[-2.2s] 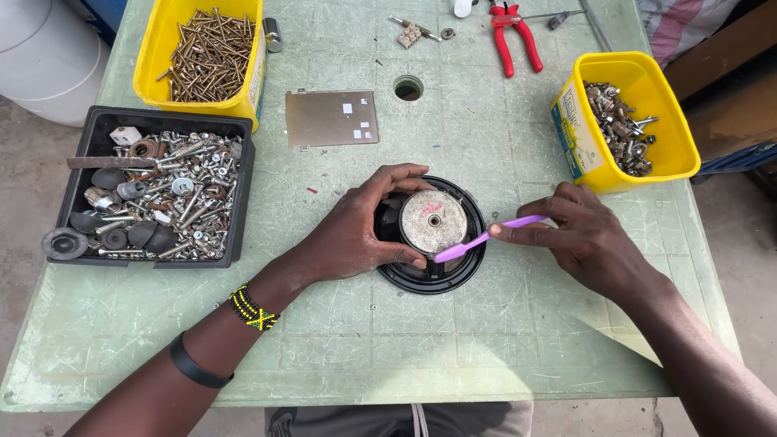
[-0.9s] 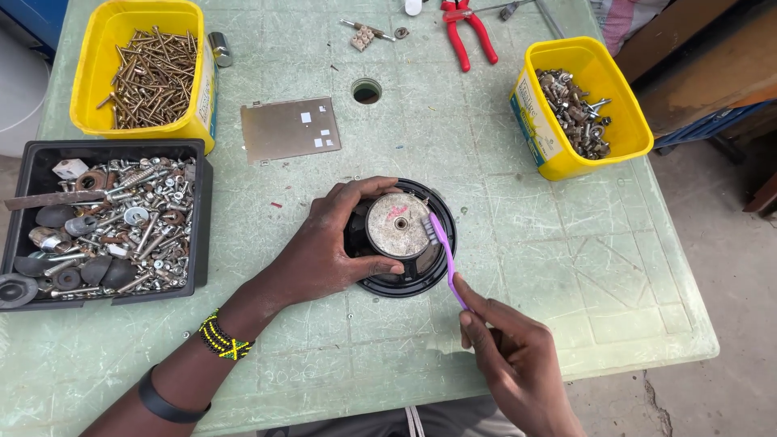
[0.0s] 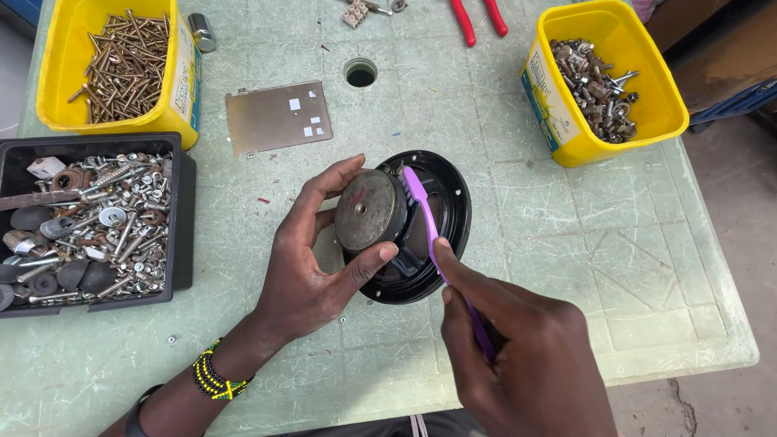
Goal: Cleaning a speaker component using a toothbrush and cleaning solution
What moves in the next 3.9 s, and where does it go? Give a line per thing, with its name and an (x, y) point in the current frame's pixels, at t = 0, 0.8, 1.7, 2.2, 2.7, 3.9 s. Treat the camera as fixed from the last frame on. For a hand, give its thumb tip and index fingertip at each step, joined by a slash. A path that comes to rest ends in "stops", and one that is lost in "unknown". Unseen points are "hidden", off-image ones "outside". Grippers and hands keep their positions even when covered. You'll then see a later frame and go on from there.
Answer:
round black speaker with silver magnet: (398, 223) (393, 201) (423, 227) (420, 234) (423, 229) (424, 241)
purple toothbrush: (437, 252) (412, 276) (463, 319) (469, 312) (480, 306) (501, 295)
left hand: (390, 248)/(359, 163) (394, 263)/(349, 158) (418, 285)/(379, 185) (389, 269)/(384, 201) (399, 273)/(375, 184) (413, 299)/(411, 217)
right hand: (447, 303)/(431, 242) (435, 336)/(414, 280) (519, 388)/(470, 318) (497, 363)/(471, 311) (511, 362)/(483, 303) (533, 346)/(507, 297)

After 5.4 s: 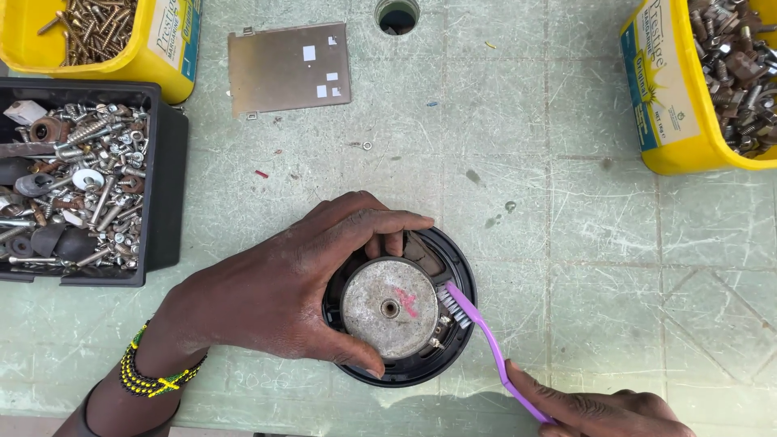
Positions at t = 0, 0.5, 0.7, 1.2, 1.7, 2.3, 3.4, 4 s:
round black speaker with silver magnet: (397, 306) (388, 309) (386, 309) (379, 316) (371, 324) (374, 327) (378, 323) (380, 314)
purple toothbrush: (501, 364) (461, 324) (493, 338) (500, 350) (472, 326) (464, 323) (477, 328) (544, 330)
left hand: (384, 379)/(428, 227) (377, 380)/(417, 217) (373, 384)/(404, 187) (372, 383)/(394, 178) (367, 388)/(411, 203) (368, 389)/(414, 229) (371, 383)/(412, 265) (393, 365)/(403, 275)
right hand: (512, 426)/(481, 362) (486, 376)/(466, 320) (524, 392)/(491, 336) (533, 411)/(501, 351) (498, 390)/(478, 331) (487, 385)/(467, 317) (509, 388)/(484, 330) (577, 405)/(559, 326)

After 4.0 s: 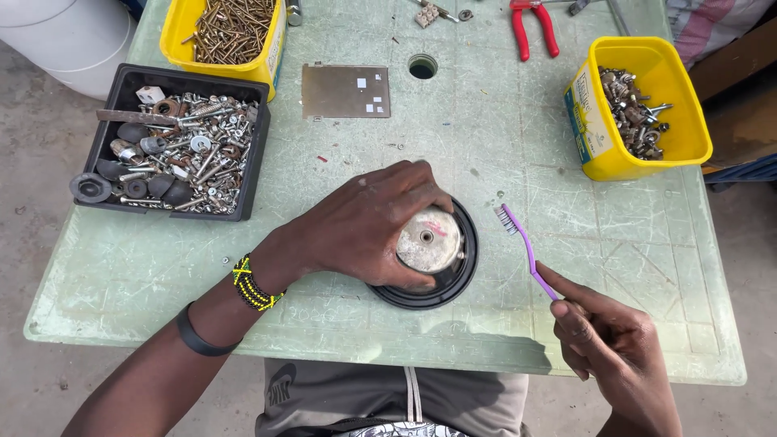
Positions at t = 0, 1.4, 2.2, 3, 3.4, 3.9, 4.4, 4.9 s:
round black speaker with silver magnet: (425, 245) (442, 202) (449, 209) (451, 208) (451, 208) (449, 210) (448, 204) (438, 191)
purple toothbrush: (533, 266) (477, 223) (483, 226) (479, 264) (529, 251) (497, 289) (501, 282) (491, 241)
left hand: (430, 287)/(445, 213) (480, 219)/(433, 165) (471, 242)/(439, 167) (453, 238)/(477, 174) (454, 250)/(478, 172) (458, 246)/(479, 177) (460, 245)/(473, 169) (470, 218)/(439, 147)
right hand: (558, 309)/(542, 266) (486, 255)/(478, 223) (491, 264)/(487, 226) (480, 311)/(484, 262) (537, 301)/(539, 254) (508, 337)/(499, 286) (515, 326)/(504, 280) (496, 286)/(495, 243)

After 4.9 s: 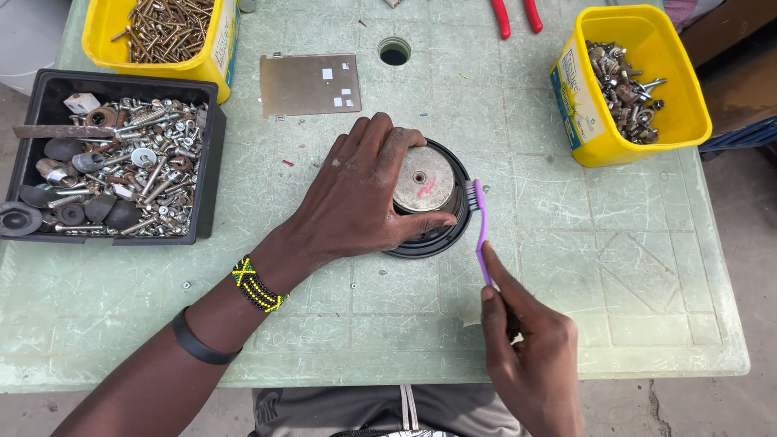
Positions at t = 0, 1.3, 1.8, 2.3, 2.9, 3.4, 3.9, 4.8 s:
purple toothbrush: (481, 245) (488, 235) (497, 235) (494, 230) (509, 214) (491, 228) (483, 230) (466, 257)
left hand: (457, 222)/(418, 145) (434, 182)/(447, 158) (432, 182)/(446, 160) (435, 183)/(448, 161) (447, 232)/(449, 158) (444, 229)/(447, 159) (445, 235)/(447, 159) (440, 223)/(446, 155)
right hand: (489, 294)/(485, 247) (553, 279)/(494, 235) (563, 255)/(502, 238) (551, 240)/(499, 233) (577, 216)/(514, 219) (558, 220)/(496, 234) (540, 227)/(484, 231) (551, 286)/(466, 262)

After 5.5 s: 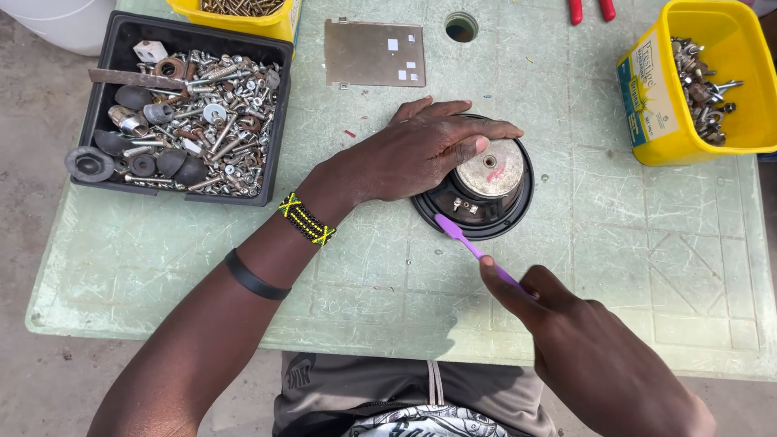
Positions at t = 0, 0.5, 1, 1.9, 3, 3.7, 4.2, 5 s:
round black speaker with silver magnet: (478, 176) (473, 177) (471, 188) (461, 196) (481, 185) (479, 183) (468, 204) (472, 207)
purple toothbrush: (481, 255) (466, 258) (460, 259) (453, 266) (516, 251) (526, 242) (503, 261) (517, 253)
left hand: (483, 143)/(517, 132) (482, 144)/(516, 136) (488, 196)/(509, 148) (488, 198)/(493, 150) (465, 126)/(483, 130) (460, 129)/(471, 126) (393, 167)/(424, 123) (415, 153)/(427, 135)
right hand: (568, 344)/(480, 265) (528, 339)/(465, 265) (485, 303)/(464, 262) (474, 314)/(462, 278) (577, 277)/(527, 256) (581, 256)/(536, 241) (565, 274)/(510, 259) (591, 277)/(529, 254)

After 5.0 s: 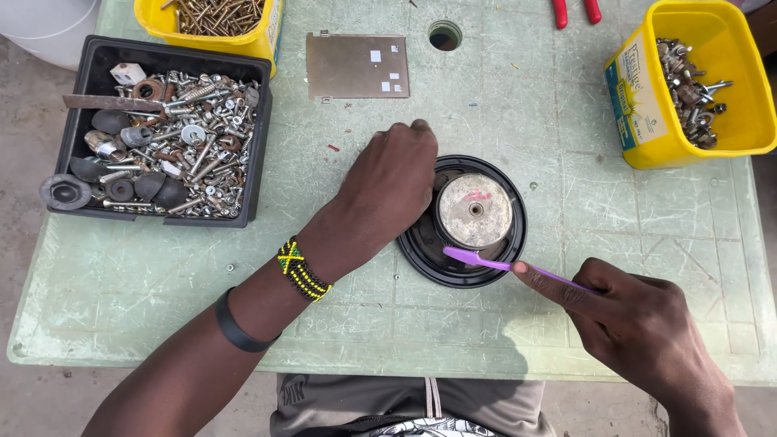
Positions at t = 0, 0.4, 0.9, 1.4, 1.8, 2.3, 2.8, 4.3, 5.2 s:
purple toothbrush: (511, 267) (535, 271) (558, 253) (519, 268) (495, 266) (478, 278) (520, 295) (558, 241) (526, 283)
left hand: (405, 167)/(417, 147) (431, 169)/(431, 163) (431, 160)/(449, 158) (434, 159)/(448, 158) (433, 157)/(447, 161) (427, 157)/(450, 159) (431, 156)/(450, 160) (437, 159)/(449, 159) (439, 161)/(448, 159)
right hand: (587, 290)/(523, 268) (590, 288)/(546, 272) (626, 269)/(567, 255) (569, 278)/(525, 275) (545, 283)/(495, 271) (546, 329)/(478, 286) (600, 342)/(526, 300) (615, 244)/(568, 248) (530, 346)/(530, 289)

